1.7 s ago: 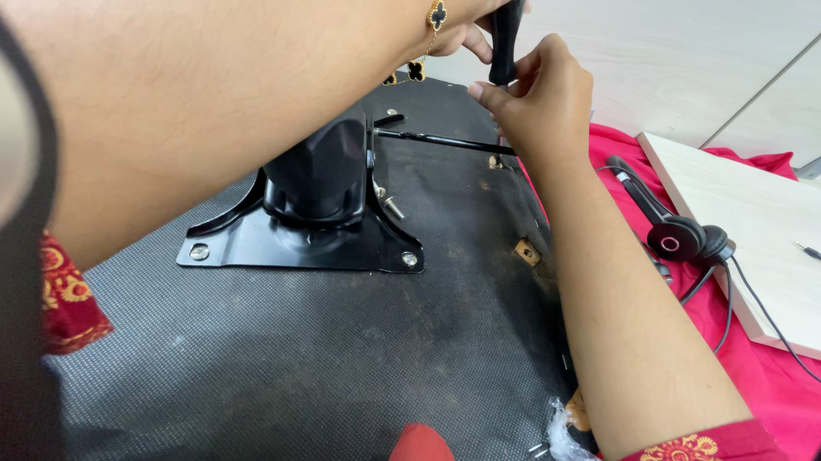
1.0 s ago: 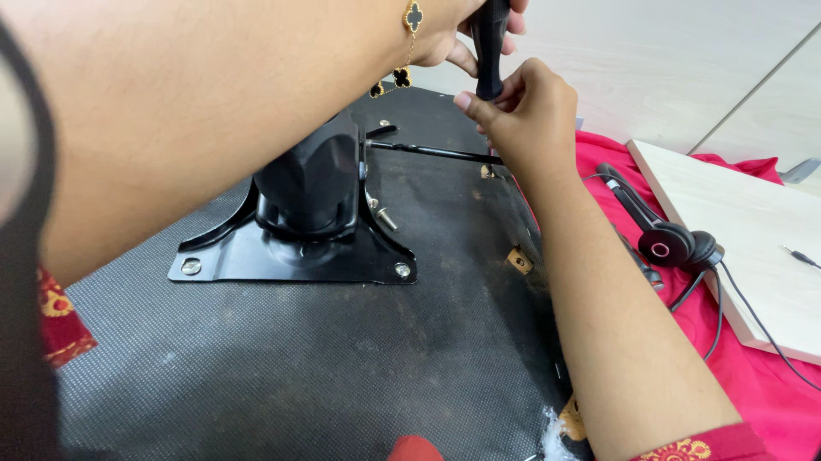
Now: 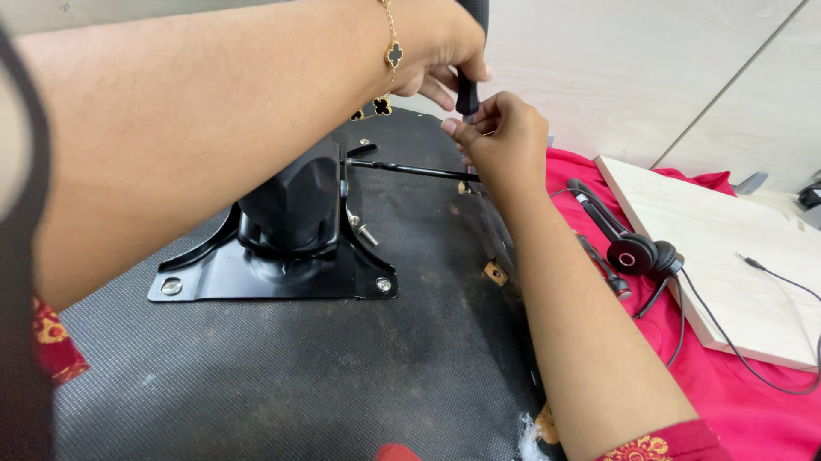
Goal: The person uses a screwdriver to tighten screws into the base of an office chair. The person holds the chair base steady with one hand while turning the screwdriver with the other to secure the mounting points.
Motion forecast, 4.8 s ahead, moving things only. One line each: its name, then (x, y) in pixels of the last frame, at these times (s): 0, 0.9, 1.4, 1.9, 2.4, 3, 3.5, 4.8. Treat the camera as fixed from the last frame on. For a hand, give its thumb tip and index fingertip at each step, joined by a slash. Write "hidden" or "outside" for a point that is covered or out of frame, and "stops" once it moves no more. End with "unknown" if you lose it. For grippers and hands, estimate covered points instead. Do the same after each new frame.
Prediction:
black-handled screwdriver: (467, 99) (474, 96) (472, 98) (470, 99) (466, 102) (464, 108) (460, 106) (496, 106)
left hand: (486, 82)/(477, 66) (497, 85)/(469, 87) (500, 87)/(469, 84) (490, 91)/(473, 83) (492, 95)/(468, 83) (474, 103)/(465, 87) (490, 97)/(467, 89) (523, 99)/(487, 66)
right hand: (447, 123)/(475, 124) (456, 127)/(477, 127) (459, 135)/(476, 133) (455, 137)/(465, 124) (450, 146)/(476, 139) (459, 154)/(465, 147) (453, 160)/(472, 146) (468, 138)/(483, 113)

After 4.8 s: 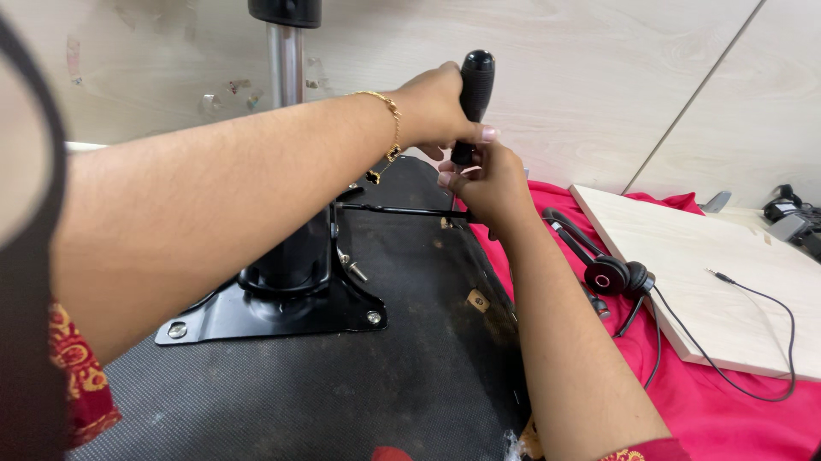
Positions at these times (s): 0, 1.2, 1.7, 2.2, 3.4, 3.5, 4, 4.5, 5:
black-handled screwdriver: (464, 145) (467, 126) (467, 123) (463, 128) (471, 127) (470, 125) (461, 128) (487, 133) (477, 126)
left hand: (486, 139)/(454, 111) (491, 136)/(479, 128) (476, 136)/(477, 133) (482, 148)/(468, 134) (467, 158)/(469, 140) (467, 159)/(468, 145) (457, 166)/(460, 148) (477, 165)/(478, 147) (467, 160)/(470, 155)
right hand: (442, 174)/(455, 151) (466, 166)/(473, 166) (469, 164)/(469, 165) (468, 156)/(473, 163) (468, 165)/(493, 139) (474, 169)/(496, 140) (522, 162)/(505, 171) (538, 159)/(483, 171) (528, 158)/(483, 168)

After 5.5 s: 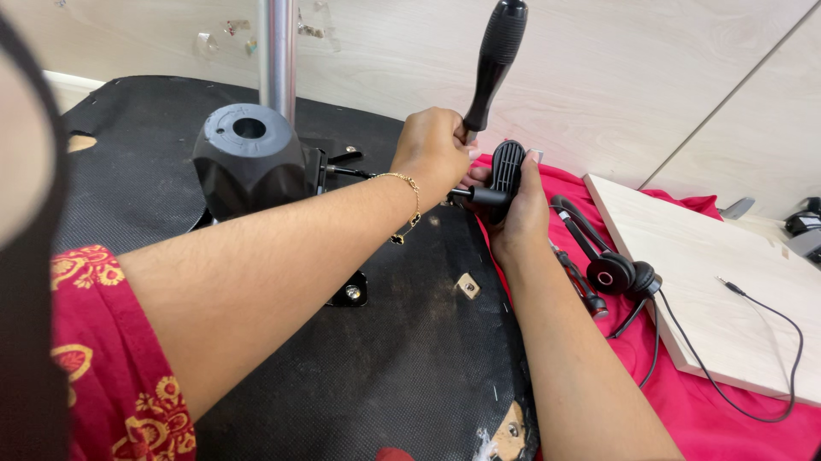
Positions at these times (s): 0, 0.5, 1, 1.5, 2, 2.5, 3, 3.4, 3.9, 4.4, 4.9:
black-handled screwdriver: (478, 111) (484, 117) (484, 115) (485, 115) (497, 122) (489, 121) (485, 119) (485, 119) (480, 113) (482, 115) (486, 119)
left hand: (475, 148)/(471, 149) (475, 157)/(472, 154) (477, 134)/(471, 108) (470, 157)/(476, 108) (471, 151)/(476, 152) (467, 149)/(467, 150) (464, 155)/(465, 148) (461, 157)/(462, 153) (462, 150)/(465, 149) (464, 151)/(463, 146) (464, 152)/(461, 153)
right hand: (540, 153)/(487, 168) (531, 156)/(493, 171) (495, 147)/(515, 140) (468, 154)/(477, 143) (470, 152)/(500, 139) (467, 154)/(476, 152) (465, 158)/(479, 156) (465, 155)/(476, 162) (463, 152)/(475, 149) (462, 150)/(476, 156) (463, 149)/(481, 161)

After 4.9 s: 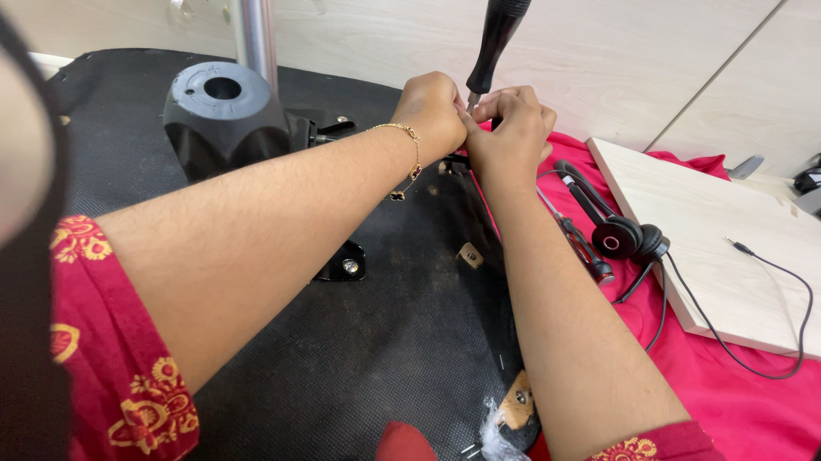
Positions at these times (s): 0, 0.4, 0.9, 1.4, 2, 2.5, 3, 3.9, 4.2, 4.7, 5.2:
left hand: (457, 117)/(455, 119) (457, 119)/(453, 118) (456, 122)/(455, 122) (461, 121)/(456, 126) (455, 133)/(453, 133) (458, 117)/(455, 120) (466, 118)/(460, 121) (458, 115)/(456, 116) (459, 117)/(457, 113) (453, 120)/(453, 116) (452, 120)/(452, 122)

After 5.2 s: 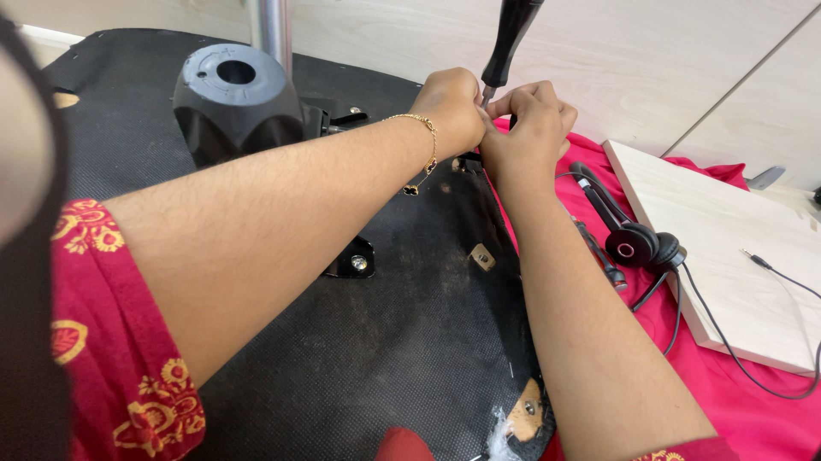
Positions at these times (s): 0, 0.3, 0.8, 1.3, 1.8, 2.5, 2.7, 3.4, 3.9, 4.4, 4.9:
black-handled screwdriver: (495, 72) (501, 75) (505, 77) (509, 74) (502, 73) (496, 71) (501, 73) (502, 69) (521, 73) stops
left hand: (468, 117)/(468, 118) (470, 117)/(471, 119) (480, 119)/(481, 116) (487, 113)/(486, 113) (485, 114)/(486, 113) (471, 109)/(475, 117) (469, 112)/(476, 118) (477, 110)/(480, 114) (483, 124)/(473, 136) (486, 117)/(477, 134) (485, 120)/(484, 128)
right hand: (472, 117)/(488, 127) (474, 119)/(492, 128) (473, 118)/(494, 130) (486, 110)/(491, 108) (483, 110)/(489, 112) (476, 110)/(491, 118) (476, 111)/(495, 120) (480, 110)/(494, 114) (492, 99)/(499, 102) (493, 98)/(500, 105) (492, 99)/(502, 114)

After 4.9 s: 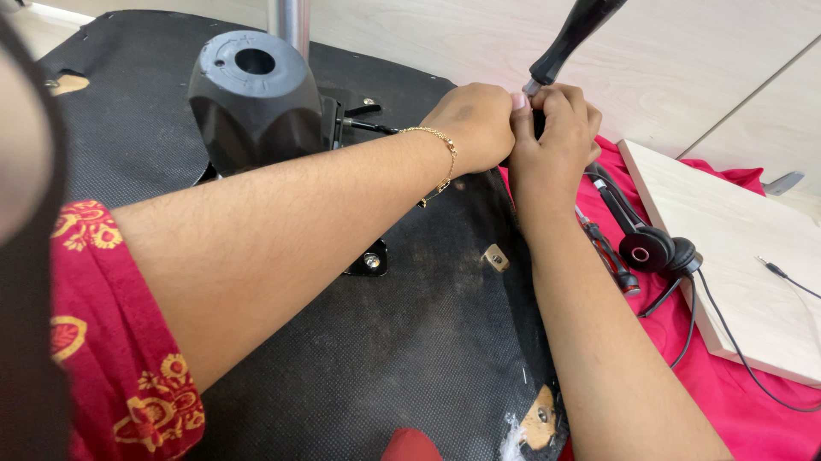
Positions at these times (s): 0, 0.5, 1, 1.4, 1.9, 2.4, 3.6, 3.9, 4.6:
black-handled screwdriver: (545, 69) (602, 59) (593, 160) (572, 194) (563, 202) (568, 204) (590, 205) (589, 205) (580, 204)
left hand: (509, 120)/(506, 128) (520, 179)/(521, 140) (474, 296)/(457, 227) (395, 287)/(393, 270) (408, 310)/(410, 290) (431, 281)/(434, 268) (520, 273)/(533, 266) (521, 278)/(524, 275) (514, 264)/(512, 259)
right hand: (517, 99)/(526, 115) (569, 92)/(570, 105) (583, 207)/(562, 226) (563, 234)/(541, 257) (560, 241)/(536, 263) (563, 243)/(539, 262) (582, 244)/(553, 261) stops

